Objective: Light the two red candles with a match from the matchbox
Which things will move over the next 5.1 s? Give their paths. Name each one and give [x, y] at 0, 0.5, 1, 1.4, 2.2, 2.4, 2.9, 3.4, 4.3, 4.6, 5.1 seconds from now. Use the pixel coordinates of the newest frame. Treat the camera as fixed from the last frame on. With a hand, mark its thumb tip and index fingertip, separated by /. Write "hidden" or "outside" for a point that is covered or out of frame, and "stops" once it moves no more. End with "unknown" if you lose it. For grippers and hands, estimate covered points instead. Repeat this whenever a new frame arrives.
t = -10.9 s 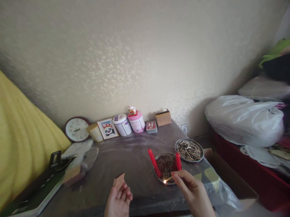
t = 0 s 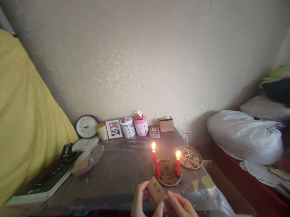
small brown cardboard matchbox: hidden [170, 191] [164, 189] [160, 188] [158, 186] stops

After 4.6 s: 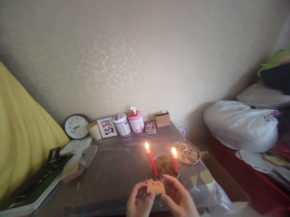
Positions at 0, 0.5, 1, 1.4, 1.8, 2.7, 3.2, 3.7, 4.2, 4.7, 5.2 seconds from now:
small brown cardboard matchbox: [156, 187] [155, 188] [155, 187] [155, 187] [154, 185] [149, 186] [150, 190] [154, 193] [154, 193] [149, 191] [149, 191]
wooden match: hidden hidden hidden hidden hidden hidden hidden hidden hidden [163, 188] [162, 182]
left hand: [153, 191]/[147, 187] [152, 192]/[147, 188] [151, 191]/[146, 186] [151, 191]/[147, 185] [150, 190]/[144, 186] [145, 186]/[142, 175] [150, 187]/[145, 177] [156, 192]/[150, 180] [156, 191]/[150, 180] [151, 187]/[144, 179] [150, 187]/[144, 179]
right hand: [164, 193]/[162, 179] [164, 192]/[162, 178] [164, 193]/[163, 178] [164, 192]/[163, 176] [163, 191]/[163, 176] [164, 193]/[162, 178] [165, 192]/[160, 190] [168, 191]/[164, 193] [168, 189]/[165, 193] [170, 187]/[167, 195] [167, 184]/[165, 192]

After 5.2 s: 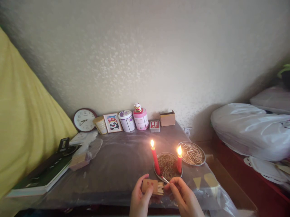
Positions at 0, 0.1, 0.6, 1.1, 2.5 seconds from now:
small brown cardboard matchbox: [151, 187] [151, 187] [155, 187] [154, 187] [159, 189]
wooden match: [165, 180] [165, 180] [165, 182] [168, 178] [164, 186]
left hand: [152, 184]/[147, 175] [153, 184]/[147, 175] [154, 184]/[152, 177] [159, 188]/[156, 186] [159, 191]/[159, 182]
right hand: [170, 182]/[168, 190] [170, 182]/[168, 190] [168, 184]/[167, 191] [172, 180]/[168, 184] [168, 186]/[166, 193]

